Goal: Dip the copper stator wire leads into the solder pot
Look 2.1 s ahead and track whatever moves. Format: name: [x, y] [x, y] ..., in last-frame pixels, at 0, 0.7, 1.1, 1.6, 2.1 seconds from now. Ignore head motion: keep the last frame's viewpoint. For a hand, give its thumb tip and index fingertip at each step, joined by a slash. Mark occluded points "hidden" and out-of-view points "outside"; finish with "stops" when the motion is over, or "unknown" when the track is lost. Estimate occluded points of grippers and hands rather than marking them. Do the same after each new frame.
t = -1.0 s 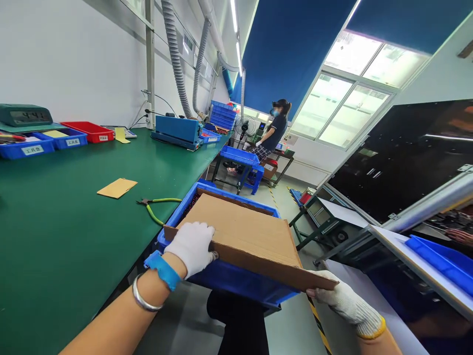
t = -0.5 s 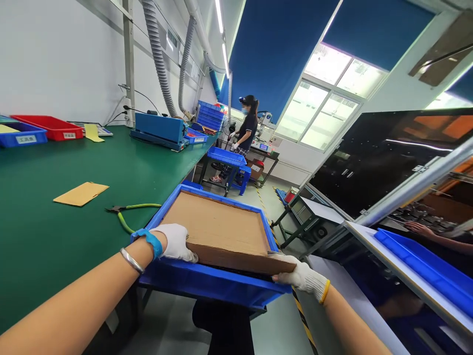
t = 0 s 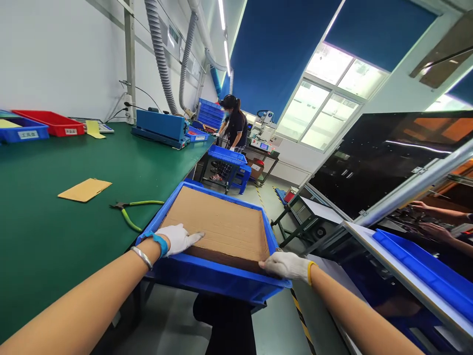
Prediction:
left hand: [201, 241]/[191, 239] [200, 252]/[186, 232] [199, 253]/[184, 234] [198, 254]/[184, 235] [201, 251]/[181, 240]
right hand: [257, 260]/[268, 274] [195, 216]/[206, 204] [188, 214]/[200, 202] [240, 237]/[247, 233] [243, 270]/[250, 284]

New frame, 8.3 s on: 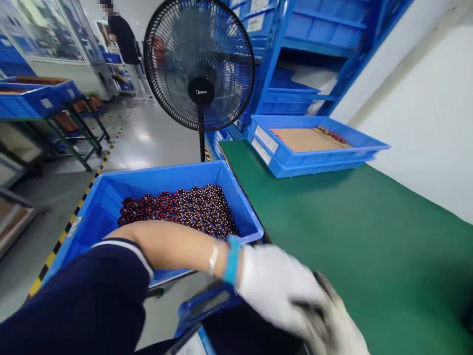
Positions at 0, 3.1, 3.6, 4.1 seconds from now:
left hand: [262, 265]/[262, 254] [214, 236]/[223, 213] [233, 240]/[231, 217] [238, 241]/[232, 233]

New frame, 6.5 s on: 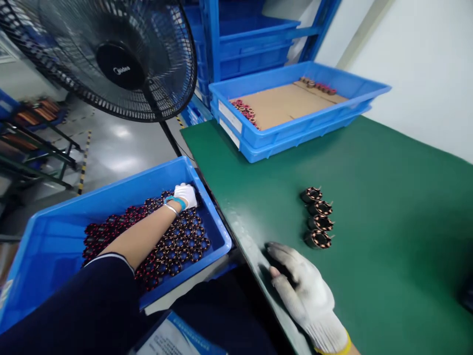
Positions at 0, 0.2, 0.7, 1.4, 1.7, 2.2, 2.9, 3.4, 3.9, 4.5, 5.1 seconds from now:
bunch of copper-wound coils: [192, 195] [192, 195] [274, 196] [303, 212] stops
bunch of copper-wound coils: hidden hidden hidden [189, 195] [185, 198] [185, 194] [177, 205] [180, 203] [180, 203] [182, 202] [177, 200]
left hand: [197, 202]/[195, 194] [195, 199]/[193, 196] [274, 212]/[268, 204] [192, 202]/[190, 192] [190, 208]/[187, 196] [177, 219]/[190, 197] [176, 226]/[176, 199] [173, 219]/[178, 198] [170, 218]/[177, 198] [174, 215]/[179, 201] [172, 213]/[176, 200]
right hand: [274, 267]/[268, 251] [274, 267]/[268, 251] [275, 272]/[268, 254] [274, 264]/[271, 248] [279, 268]/[276, 251] [260, 268]/[258, 247] [183, 214]/[179, 192] [186, 213]/[182, 194] [189, 214]/[185, 195] [190, 212]/[187, 194] [186, 211]/[183, 193]

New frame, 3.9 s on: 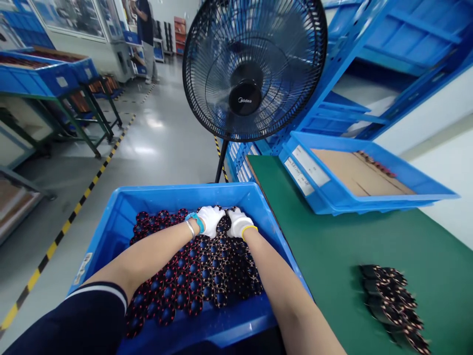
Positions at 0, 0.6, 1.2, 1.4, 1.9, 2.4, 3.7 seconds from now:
left hand: [214, 235]/[223, 216] [217, 234]/[223, 219] [215, 230]/[221, 218] [214, 231]/[221, 222] [214, 232]/[220, 217] [214, 229]/[220, 214] [214, 222]/[219, 218]
right hand: [230, 237]/[228, 214] [231, 236]/[230, 214] [229, 234]/[227, 213] [229, 234]/[226, 211] [229, 233]/[226, 211] [232, 232]/[228, 207] [232, 225]/[228, 211]

